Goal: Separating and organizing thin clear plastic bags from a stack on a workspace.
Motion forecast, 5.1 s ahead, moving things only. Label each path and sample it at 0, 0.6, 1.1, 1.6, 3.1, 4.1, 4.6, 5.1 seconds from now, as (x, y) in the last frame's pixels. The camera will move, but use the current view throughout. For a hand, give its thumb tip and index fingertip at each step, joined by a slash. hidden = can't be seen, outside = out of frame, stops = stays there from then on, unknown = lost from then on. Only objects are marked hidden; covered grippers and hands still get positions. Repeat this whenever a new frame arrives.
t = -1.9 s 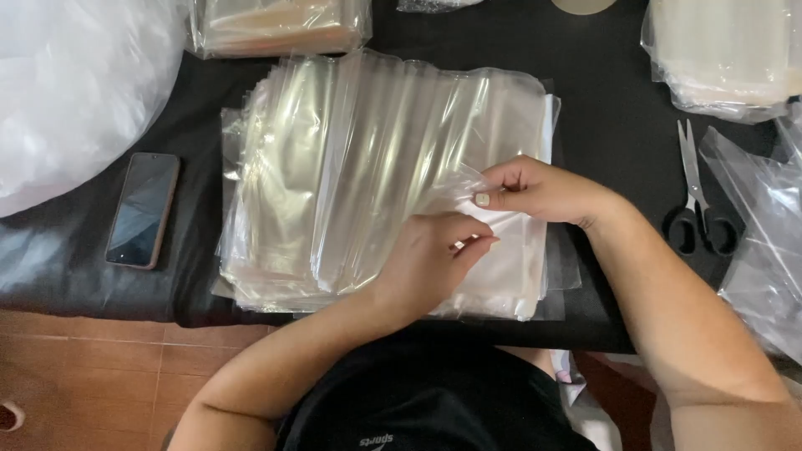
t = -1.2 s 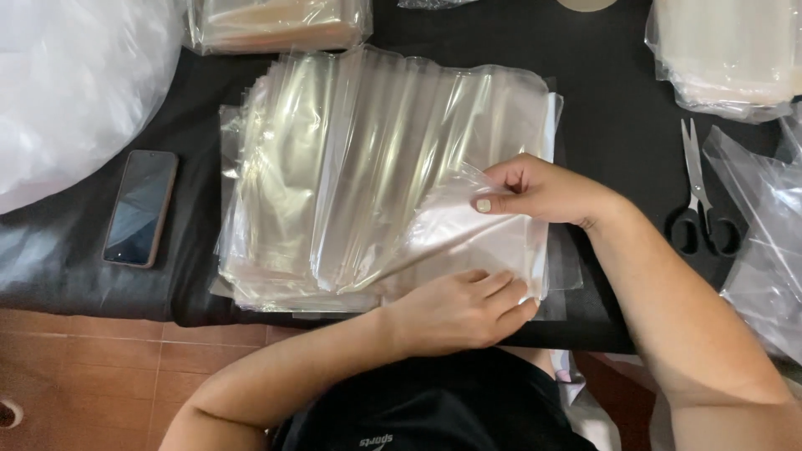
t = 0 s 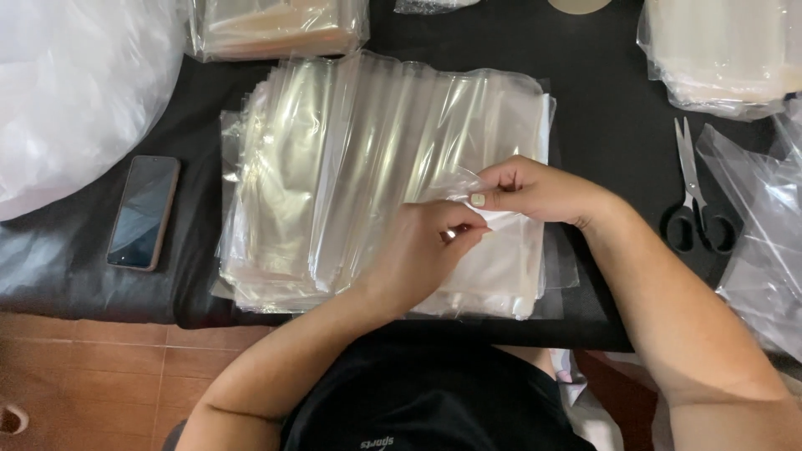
left hand: (483, 234)/(485, 229) (481, 228)/(500, 217) (487, 276)/(516, 262) (473, 211)/(480, 212) (453, 196)/(469, 188) (474, 226)/(478, 221) (516, 288)/(525, 277) (489, 268)/(503, 272)
right hand: (461, 202)/(457, 216) (473, 212)/(473, 215) (474, 210)/(473, 216) (485, 183)/(482, 207) (472, 215)/(472, 218) (465, 200)/(465, 216) (476, 222)/(476, 222) (469, 220)/(478, 223)

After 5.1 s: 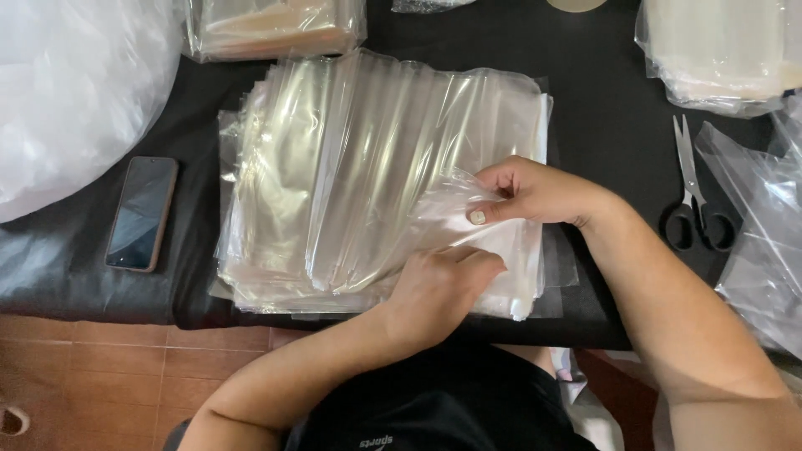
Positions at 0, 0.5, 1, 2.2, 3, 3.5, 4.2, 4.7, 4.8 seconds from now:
left hand: (486, 266)/(501, 269) (468, 204)/(480, 199) (501, 285)/(513, 277) (456, 213)/(463, 198) (492, 285)/(511, 267) (487, 242)/(480, 246) (467, 197)/(477, 186) (502, 285)/(510, 280) (505, 292)/(511, 279)
right hand: (466, 218)/(475, 221) (469, 182)/(461, 210) (474, 216)/(477, 221) (472, 206)/(476, 216) (473, 215)/(474, 218) (466, 217)/(474, 220) (458, 217)/(454, 220) (482, 211)/(473, 216) (478, 212)/(468, 217)

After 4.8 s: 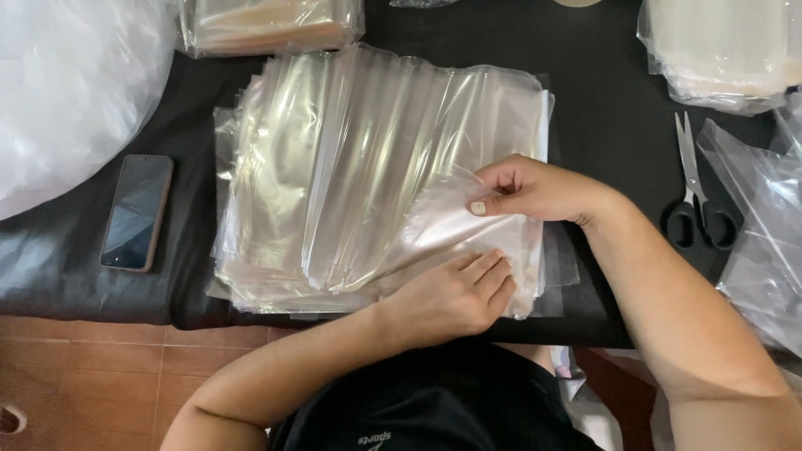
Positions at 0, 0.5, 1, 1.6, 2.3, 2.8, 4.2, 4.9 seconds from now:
left hand: (505, 291)/(511, 278) (482, 257)/(481, 260) (468, 215)/(470, 205) (463, 204)/(465, 178) (481, 282)/(506, 267) (482, 237)/(483, 234) (522, 298)/(530, 294) (486, 251)/(486, 240)
right hand: (478, 210)/(467, 215) (475, 211)/(458, 210) (466, 207)/(452, 213) (467, 220)/(465, 220) (471, 201)/(461, 211) (466, 203)/(452, 209) (476, 210)/(474, 217) (467, 213)/(455, 217)

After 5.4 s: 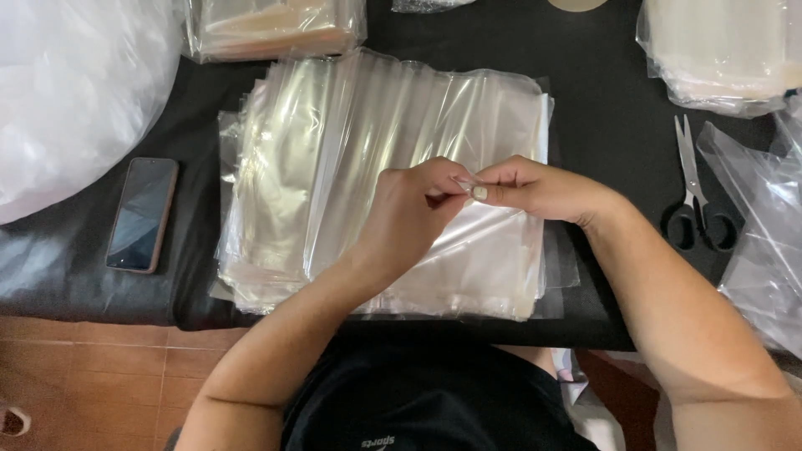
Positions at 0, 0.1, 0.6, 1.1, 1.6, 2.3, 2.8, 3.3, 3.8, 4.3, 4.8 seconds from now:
left hand: (468, 196)/(470, 183) (464, 193)/(467, 178) (495, 294)/(507, 286) (483, 286)/(495, 287) (494, 259)/(490, 261) (475, 213)/(481, 209) (462, 202)/(469, 190) (480, 251)/(497, 246) (502, 293)/(500, 280) (480, 297)/(492, 284) (464, 215)/(469, 214)
right hand: (479, 194)/(478, 207) (481, 189)/(485, 205) (475, 214)/(473, 218) (468, 215)/(462, 219) (471, 216)/(460, 216) (468, 206)/(468, 215) (472, 197)/(457, 209) (473, 218)/(464, 218) (475, 215)/(472, 219) (482, 215)/(489, 225) (483, 184)/(489, 211)

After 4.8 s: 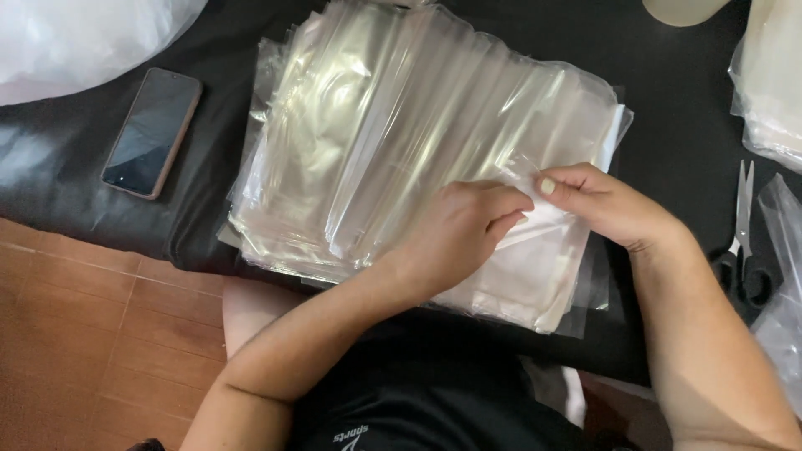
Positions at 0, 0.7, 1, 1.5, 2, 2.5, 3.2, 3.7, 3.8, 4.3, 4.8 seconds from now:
bunch of clear plastic bags: (481, 179) (479, 183) (482, 182) (492, 185) (495, 186) (489, 188) stops
left hand: (520, 214)/(525, 215) (519, 289)/(523, 284) (515, 289)/(550, 275) (483, 250)/(532, 237) (505, 211)/(524, 196) (508, 221)/(526, 187) (508, 223)/(534, 181) (512, 213)/(541, 182) (519, 231)/(539, 222) (525, 308)/(544, 296) (539, 264)/(545, 263)
right hand: (539, 185)/(535, 215) (526, 222)/(513, 219) (526, 218)/(515, 212) (519, 218)/(505, 210) (524, 232)/(520, 224) (516, 232)/(526, 225) (518, 236)/(524, 227) (513, 235)/(516, 227) (519, 228)/(519, 226) (522, 223)/(518, 219) (521, 228)/(512, 221)

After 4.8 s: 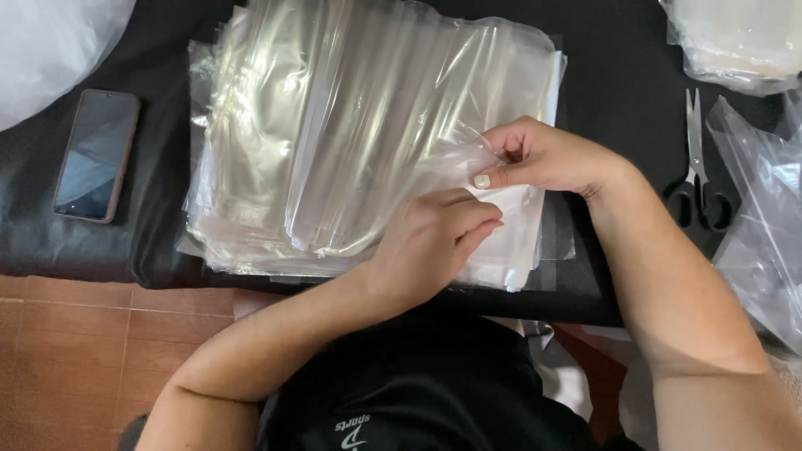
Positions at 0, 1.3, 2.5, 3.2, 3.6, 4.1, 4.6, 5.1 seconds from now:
left hand: (493, 220)/(498, 219) (506, 258)/(516, 247) (503, 246)/(517, 236) (493, 217)/(498, 207) (477, 180)/(484, 170) (501, 251)/(511, 241) (473, 252)/(489, 250) (484, 213)/(483, 221)
right hand: (474, 190)/(465, 184) (475, 185)/(472, 185) (474, 187)/(469, 185) (470, 188)/(461, 184) (478, 149)/(482, 174) (472, 189)/(468, 186) stops

